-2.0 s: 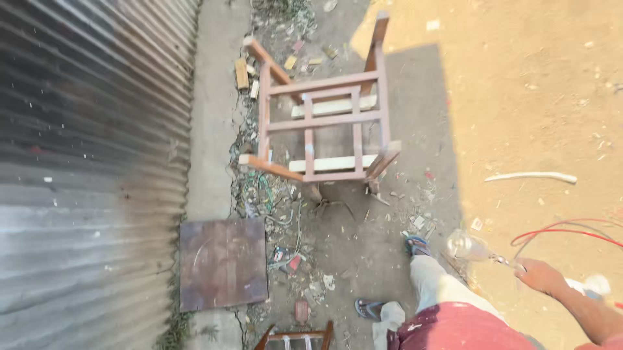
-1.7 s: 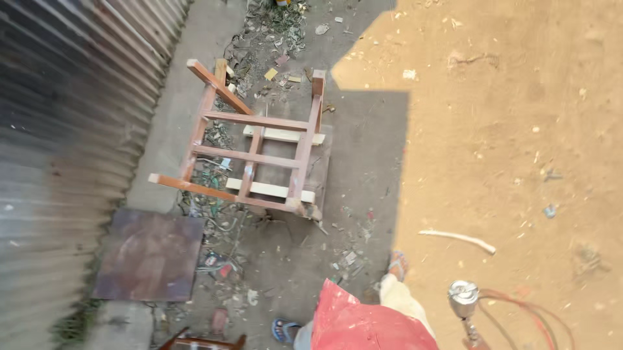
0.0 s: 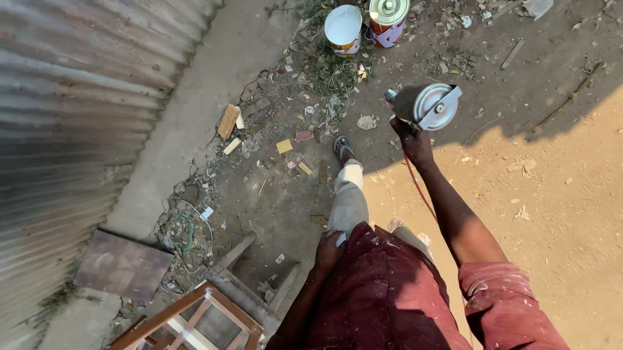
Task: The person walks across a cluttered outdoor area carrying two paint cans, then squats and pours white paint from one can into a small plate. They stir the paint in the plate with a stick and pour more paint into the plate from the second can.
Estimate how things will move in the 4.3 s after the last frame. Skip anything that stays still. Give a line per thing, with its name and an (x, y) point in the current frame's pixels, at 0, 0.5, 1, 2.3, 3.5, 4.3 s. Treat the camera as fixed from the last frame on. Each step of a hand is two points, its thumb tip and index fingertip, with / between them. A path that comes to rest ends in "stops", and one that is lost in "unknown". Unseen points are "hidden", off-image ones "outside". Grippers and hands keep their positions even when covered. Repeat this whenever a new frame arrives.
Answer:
metal spray gun: (419, 109) (347, 109) (386, 143) (345, 71) (333, 85) (333, 85)
round metal spray gun lid: (437, 107) (335, 104) (380, 129) (338, 59) (331, 77) (331, 77)
wide wooden block: (228, 121) (228, 121) (228, 121) (313, 87) (314, 80) (314, 80)
white rectangular card: (341, 239) (307, 186) hidden (320, 94) (300, 66) (278, 30)
left hand: (345, 241)/(342, 230) (313, 194)/(316, 193) (299, 197)/(304, 199) (319, 89)/(324, 75) (288, 56)/(288, 61) (292, 91)/(289, 85)
right hand: (395, 125)/(397, 119) (363, 117)/(357, 108) (381, 162)/(375, 157) (348, 87)/(353, 87) (295, 66)/(295, 66) (284, 116)/(281, 116)

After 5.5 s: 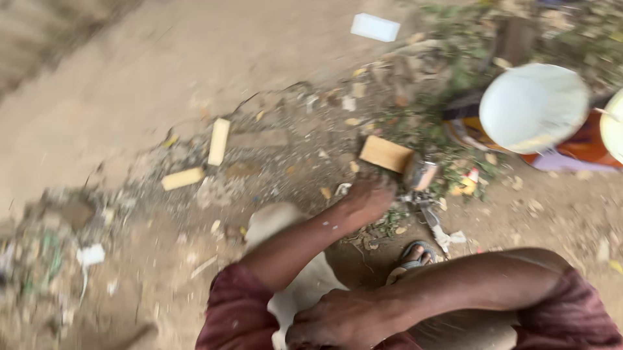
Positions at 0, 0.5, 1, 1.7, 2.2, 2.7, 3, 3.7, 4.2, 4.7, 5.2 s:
metal spray gun: (421, 189) (421, 189) (421, 189) (421, 189) (421, 189) (421, 189) (421, 189) (421, 189) (412, 188) (415, 198) (409, 206)
round metal spray gun lid: (426, 176) (426, 176) (426, 176) (426, 176) (426, 176) (426, 176) (426, 176) (426, 176) (415, 165) (416, 184) (412, 185)
cream cloth with orange flowers: hidden hidden hidden (359, 118) (378, 107) (376, 136) (360, 131) (370, 125) (327, 152) (358, 175) (381, 193)
left hand: (382, 201)/(386, 187) (360, 188)/(369, 172) (360, 160)/(356, 155) (358, 109)/(365, 101) (367, 133)/(358, 103) (375, 109)/(379, 111) (355, 92)/(362, 88) (352, 100)/(356, 103) (372, 123)/(375, 118) (410, 209)/(411, 161) (398, 196)/(381, 190)
right hand: outside/(304, 343) (353, 290)/(349, 284) outside/(324, 349) (394, 103)/(392, 103) (435, 58)/(430, 65) (413, 82)/(409, 88) (379, 129)/(376, 120) (412, 142)/(412, 140) (415, 215)/(423, 199) (412, 227)/(411, 208) (411, 235)/(411, 218)

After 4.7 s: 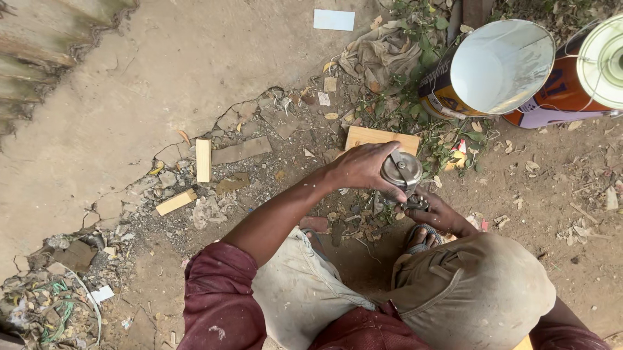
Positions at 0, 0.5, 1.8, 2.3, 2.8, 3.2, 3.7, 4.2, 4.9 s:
metal spray gun: (406, 182) (404, 191) (405, 184) (419, 188) (434, 192) (535, 173) (517, 166) (383, 163) (413, 176)
round metal spray gun lid: (401, 167) (400, 169) (354, 169) (354, 169) (354, 169) (354, 169) (354, 169) (354, 169) hidden
cream cloth with orange flowers: (334, 170) (364, 184) (347, 111) (398, 149) (274, 93) (325, 109) (327, 98) (359, 103) (405, 149)
left hand: (399, 194)/(393, 145) (389, 183)/(372, 180) (343, 120)/(351, 103) (418, 177)/(448, 174) (306, 85)/(308, 58) (318, 98)/(324, 76) (323, 89)/(325, 69) (359, 95)/(365, 82) (414, 171)/(402, 124)
right hand: (409, 212)/(404, 193) (412, 220)/(408, 204) (411, 213)/(408, 198) (399, 197)/(399, 182) (421, 208)/(420, 200) (491, 190)/(502, 165) (481, 188)/(485, 160) (399, 194)/(391, 176) (395, 182)/(395, 174)

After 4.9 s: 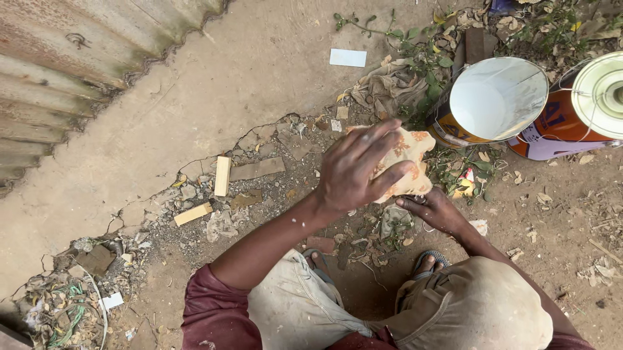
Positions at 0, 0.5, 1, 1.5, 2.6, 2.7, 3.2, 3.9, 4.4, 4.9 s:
metal spray gun: (419, 198) (423, 200) (424, 194) (415, 199) (416, 192) (408, 187) (417, 203) (416, 208) (407, 210) (413, 205)
cream cloth with orange flowers: (404, 163) (411, 164) (417, 160) (414, 154) (394, 147) (380, 142) (400, 142) (411, 165) (402, 162) (401, 170)
left hand: (413, 186)/(400, 139) (413, 203)/(390, 121) (419, 197)/(401, 127) (421, 191)/(390, 115) (407, 166)/(376, 111) (399, 162)/(366, 104) (419, 175)/(389, 108) (416, 201)/(400, 117) (410, 191)/(395, 131) (413, 202)/(388, 137)
right hand: (401, 204)/(402, 197) (406, 209)/(402, 204) (414, 202)/(411, 193) (411, 198)/(409, 188) (424, 207)/(423, 161) (440, 189)/(452, 118) (393, 182)/(394, 144) (406, 193)/(400, 156) (402, 208)/(401, 172) (387, 204)/(415, 151)

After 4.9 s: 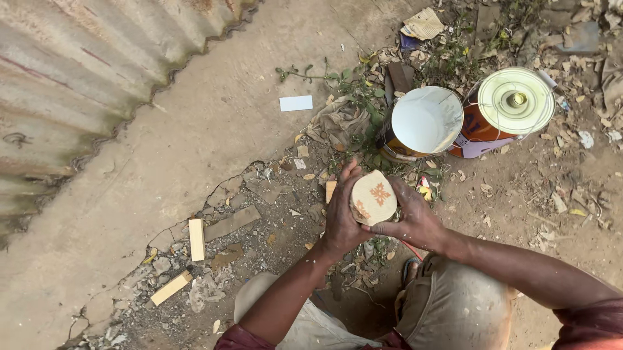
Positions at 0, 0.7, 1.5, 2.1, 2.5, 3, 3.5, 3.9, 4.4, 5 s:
metal spray gun: (391, 225) (397, 217) hidden hidden hidden hidden (404, 230) hidden hidden hidden
cream cloth with orange flowers: (374, 198) (371, 195) (386, 196) (404, 197) (384, 209) (391, 184) (391, 190) (394, 195) (385, 189) (383, 167)
left hand: (391, 223)/(357, 173) (386, 224)/(362, 169) (394, 229)/(372, 164) (382, 227)/(366, 157) (373, 184)/(379, 183) (378, 227)/(361, 152) (392, 238)/(369, 156) (390, 243)/(365, 157) (388, 235)/(360, 151) (377, 229)/(344, 142)
right hand: (370, 231)/(380, 178) (388, 240)/(395, 161) (382, 232)/(394, 170) (398, 228)/(420, 176) (387, 245)/(395, 183) (390, 218)/(408, 164) (403, 160)/(394, 159) (394, 152)/(389, 157) (381, 225)/(400, 158) (375, 202)/(408, 144)

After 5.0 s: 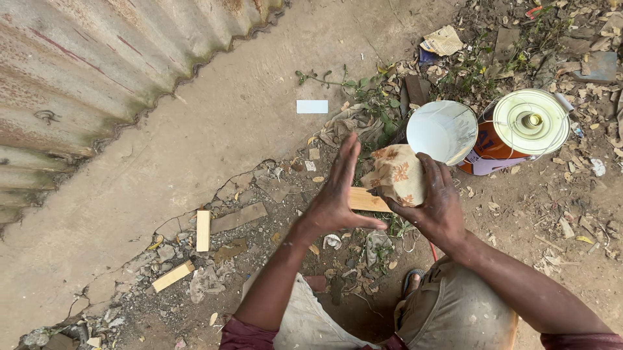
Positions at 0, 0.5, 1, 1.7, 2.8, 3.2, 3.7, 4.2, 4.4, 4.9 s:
metal spray gun: hidden hidden (397, 225) (395, 228) (379, 230) (380, 229) (370, 220) stops
cream cloth with orange flowers: (396, 175) (397, 173) (380, 175) (389, 182) (379, 184) (380, 184) (358, 181) stops
open paint can with white interior: (439, 134) (439, 134) (439, 134) (439, 134) (439, 134) (439, 134) (439, 134) (437, 137) (439, 142) (447, 162)
left hand: (386, 235)/(361, 147) (411, 199)/(380, 158) (391, 205)/(379, 152) (406, 210)/(383, 158) (401, 213)/(374, 157) (402, 213)/(377, 158) (378, 204)/(351, 156) (373, 197)/(347, 155) (374, 195)/(348, 152) (376, 200)/(349, 153)
right hand: (386, 208)/(423, 154) (381, 199)/(420, 152) (399, 205)/(403, 149) (395, 217)/(410, 163) (388, 231)/(384, 191) (381, 233)/(378, 193) (485, 151)/(487, 157) (429, 164)/(419, 168) (449, 171)/(443, 171) (475, 167)/(489, 167)

